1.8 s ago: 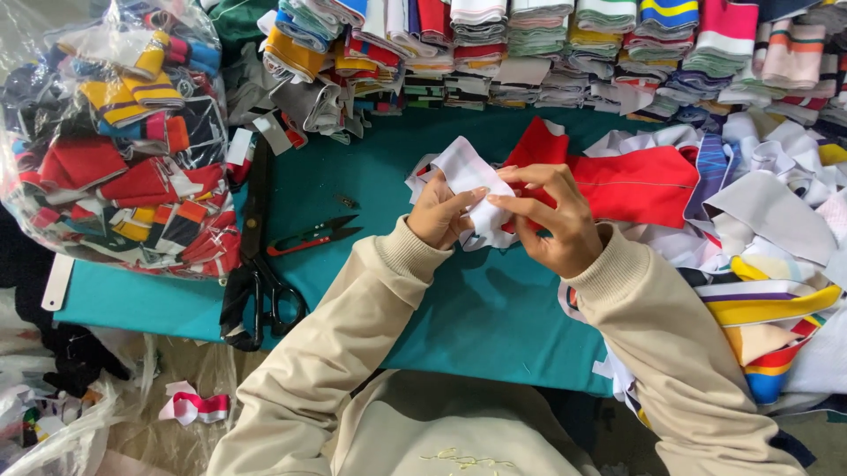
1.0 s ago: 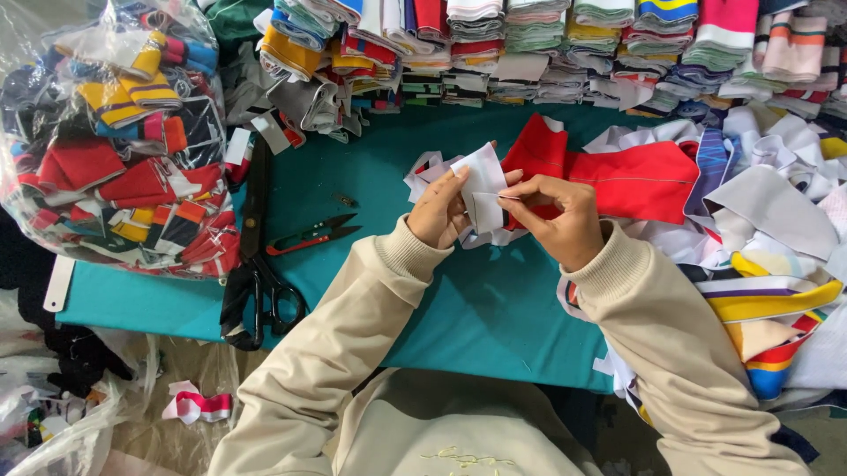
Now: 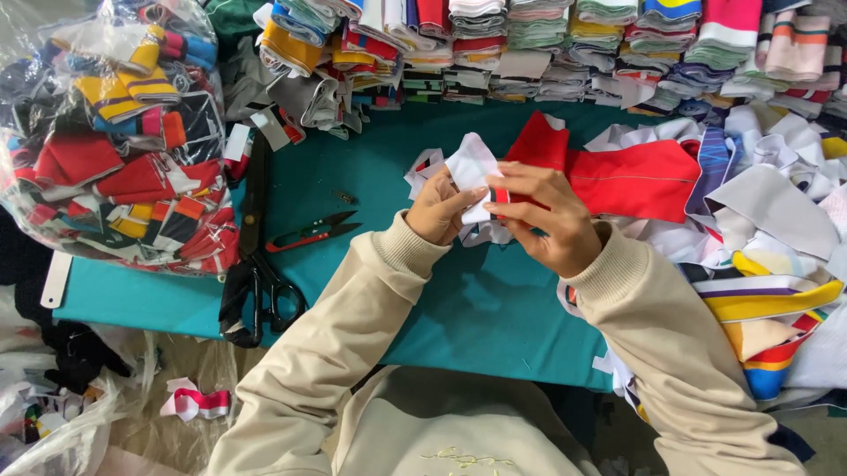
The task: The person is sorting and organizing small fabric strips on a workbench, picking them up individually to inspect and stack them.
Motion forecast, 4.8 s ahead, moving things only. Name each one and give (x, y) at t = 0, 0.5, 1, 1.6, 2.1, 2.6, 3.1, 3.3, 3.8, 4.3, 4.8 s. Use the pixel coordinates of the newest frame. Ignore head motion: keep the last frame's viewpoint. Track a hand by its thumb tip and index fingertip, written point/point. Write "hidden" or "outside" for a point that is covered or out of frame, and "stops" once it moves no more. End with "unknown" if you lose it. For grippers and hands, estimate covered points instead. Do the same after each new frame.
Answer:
left hand: (487, 190)/(481, 156) (478, 173)/(489, 160) (491, 177)/(491, 151) (487, 183)/(486, 155) (468, 164)/(456, 146) (475, 177)/(467, 156) (485, 187)/(487, 167) (490, 172)/(497, 163) (499, 191)/(507, 171) (482, 177)/(487, 161) (487, 188)/(497, 175)
right hand: (496, 208)/(486, 208) (510, 190)/(503, 179) (524, 177)/(522, 165) (515, 194)/(502, 187) (500, 197)/(487, 170) (506, 195)/(491, 172) (488, 212)/(483, 214) (496, 210)/(492, 210) (507, 191)/(505, 181) (524, 176)/(519, 165) (500, 204)/(491, 201)

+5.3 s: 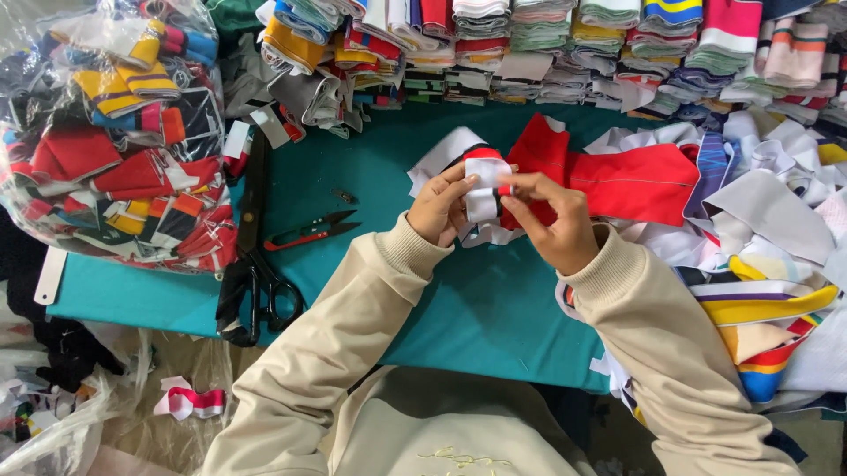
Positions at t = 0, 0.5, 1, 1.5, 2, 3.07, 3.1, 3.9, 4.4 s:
white fabric strip with red and black stripes: (482, 182) (488, 186) (500, 193) (475, 153) (488, 175) (509, 172) (507, 172) (499, 174) (496, 180)
left hand: (479, 175)/(489, 158) (488, 184)/(487, 154) (496, 224)/(521, 208) (450, 171)/(457, 139) (474, 183)/(479, 152) (496, 194)/(498, 165) (493, 191)/(495, 162) (484, 179)/(491, 155) (480, 178)/(487, 156)
right hand: (506, 197)/(500, 182) (508, 188)/(513, 173) (528, 197)/(538, 144) (569, 165)/(584, 127) (504, 194)/(496, 184) (520, 181)/(520, 169) (520, 180)/(521, 168) (502, 202)/(494, 199) (511, 195)/(502, 190)

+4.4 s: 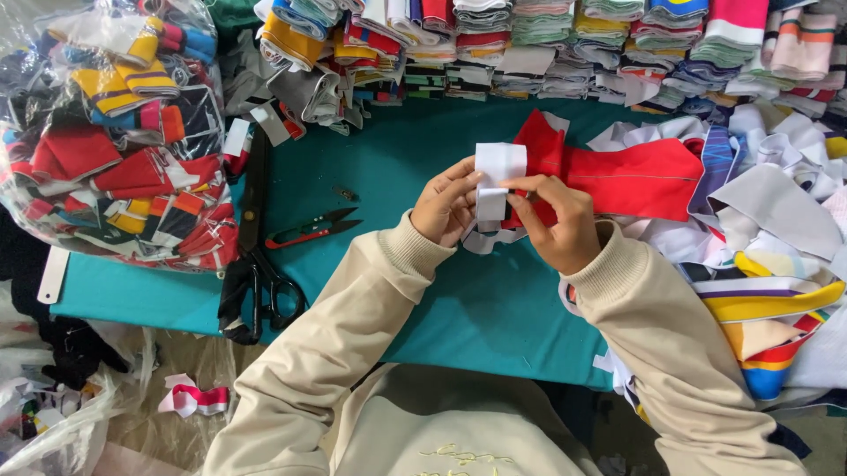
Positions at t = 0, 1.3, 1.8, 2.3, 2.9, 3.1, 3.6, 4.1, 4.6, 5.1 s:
white fabric strip with red and black stripes: (498, 178) (487, 177) (498, 180) (491, 178) (494, 178) (500, 183) (504, 179) (493, 172) (516, 175) (504, 188)
left hand: (482, 176)/(489, 154) (479, 173)/(486, 161) (490, 181)/(494, 161) (481, 175)/(484, 155) (484, 181)/(493, 165) (483, 178)/(496, 166) (501, 189)/(506, 165) (489, 180)/(492, 154) (515, 195)/(512, 168) (489, 201)/(494, 191)
right hand: (513, 193)/(503, 189) (507, 198)/(497, 195) (510, 189)/(510, 174) (526, 188)/(511, 175) (505, 206)/(494, 203) (515, 195)/(505, 192) (514, 186)/(514, 171) (517, 191)/(500, 192) (526, 184)/(526, 174) (512, 194)/(512, 174)

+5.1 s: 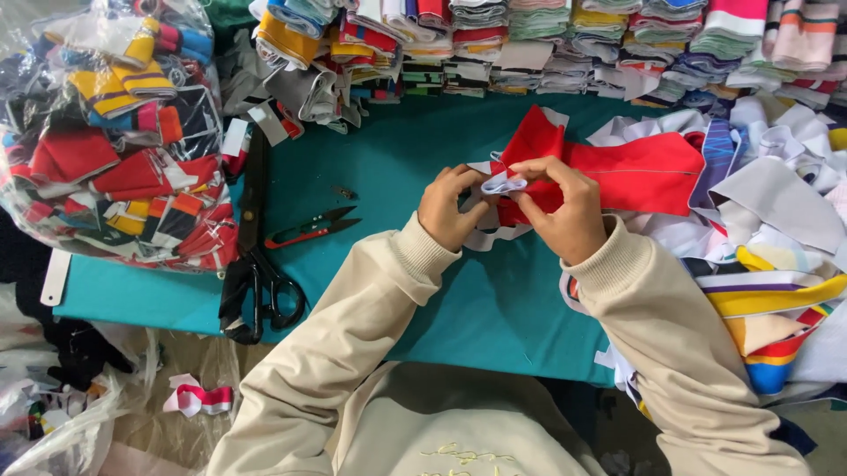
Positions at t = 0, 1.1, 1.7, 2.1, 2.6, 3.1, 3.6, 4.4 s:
white fabric strip with red and black stripes: (503, 184) (498, 188) (515, 70) outside outside stops
left hand: (488, 197)/(493, 187) (485, 197)/(497, 190) (465, 165)/(467, 139) (463, 164)/(472, 147) (458, 166)/(473, 153) (464, 162)/(474, 155) (545, 239)/(555, 223) (628, 287)/(634, 221)
right hand: (511, 190)/(510, 169) (508, 187)/(505, 185) (536, 50)/(535, 52) outside outside (470, 13)/outside (523, 164)/(523, 145) (501, 222)/(499, 197)

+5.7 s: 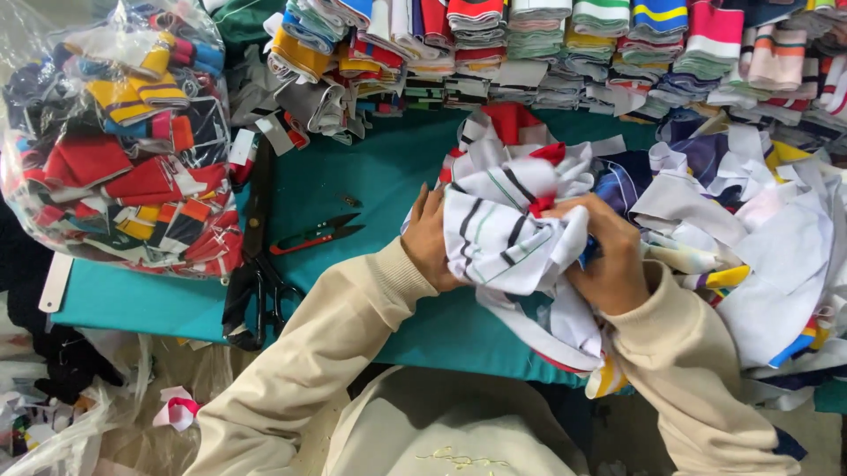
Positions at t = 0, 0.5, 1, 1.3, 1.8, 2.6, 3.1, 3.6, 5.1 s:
bunch of mixed, mostly white fabric strips: (519, 231) (502, 239) (513, 239) stops
white fabric strip with purple stripe: hidden hidden (586, 181) (573, 180) (576, 180) (497, 205) (566, 204) (544, 172) (501, 175)
left hand: (493, 271)/(484, 204) (449, 289)/(426, 199) (506, 300)/(489, 259) (532, 250)/(527, 177) (527, 211)/(532, 211) (432, 135)/(482, 152) (540, 221)/(551, 201) (510, 189)/(542, 231) (494, 178)/(497, 146)
right hand: (541, 245)/(543, 216) (529, 293)/(511, 238) (584, 175)/(582, 176) (586, 176)/(580, 187) (598, 163)/(607, 173) (536, 252)/(520, 243) (599, 226)/(598, 224) (562, 177)/(556, 178) (503, 214)/(493, 195)

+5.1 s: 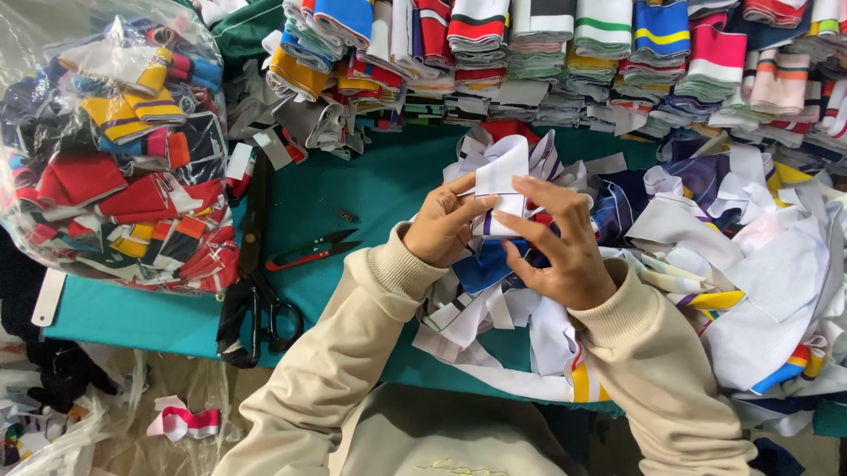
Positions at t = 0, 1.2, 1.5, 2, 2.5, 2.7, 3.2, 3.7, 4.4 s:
white fabric strip with purple stripe: (503, 196) (519, 198) (514, 201) (527, 219) (485, 143) (510, 173) (503, 193) (513, 240) (523, 229)
left hand: (496, 198)/(499, 165) (506, 207)/(513, 170) (503, 204)/(509, 170) (500, 252)/(530, 246) (428, 163)/(430, 121) (473, 194)/(482, 159) (492, 197)/(502, 164) (491, 250)/(513, 263) (480, 246)/(499, 259)
right hand: (504, 234)/(495, 217) (522, 211)/(521, 203) (526, 209)/(539, 199) (582, 194)/(608, 150) (587, 182)/(617, 121) (544, 198)/(546, 159) (524, 213)/(527, 181) (547, 221)/(515, 220) (583, 181)/(581, 170)

